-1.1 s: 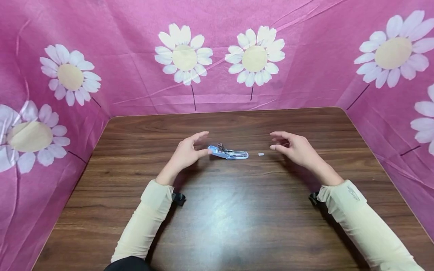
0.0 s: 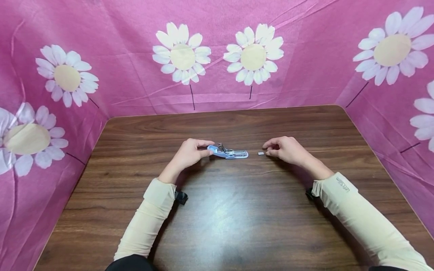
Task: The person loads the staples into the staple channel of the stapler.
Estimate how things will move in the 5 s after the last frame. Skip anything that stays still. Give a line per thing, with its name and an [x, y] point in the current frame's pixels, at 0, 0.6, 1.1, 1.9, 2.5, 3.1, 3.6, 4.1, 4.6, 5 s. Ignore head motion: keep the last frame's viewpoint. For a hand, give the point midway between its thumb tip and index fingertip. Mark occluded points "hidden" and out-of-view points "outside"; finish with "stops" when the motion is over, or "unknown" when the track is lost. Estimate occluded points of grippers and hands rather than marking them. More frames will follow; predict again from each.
small silver staple strip: [260, 154] [260, 154] [260, 153] [262, 149] [263, 142] [262, 137] [258, 136] [252, 138] [247, 141] [244, 144]
right hand: [271, 150] [269, 152] [268, 154] [269, 150] [270, 143] [268, 137] [263, 137] [256, 138] [251, 142] [248, 144]

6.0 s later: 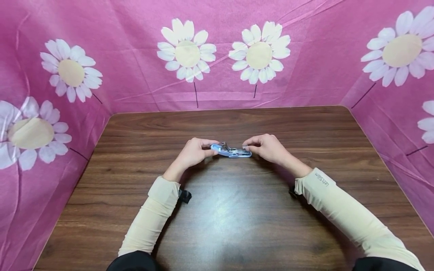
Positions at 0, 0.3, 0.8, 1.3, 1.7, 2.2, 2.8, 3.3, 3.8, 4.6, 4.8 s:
left hand: [223, 148] [223, 148] [223, 148] [223, 148] [223, 148] [223, 148] [223, 148] [224, 148] [224, 148] [232, 141] [235, 140]

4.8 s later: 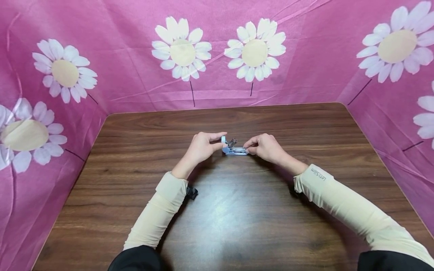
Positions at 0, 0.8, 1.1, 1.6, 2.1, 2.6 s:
left hand: [231, 139] [240, 144] [241, 145] [245, 147] [246, 149] [243, 146]

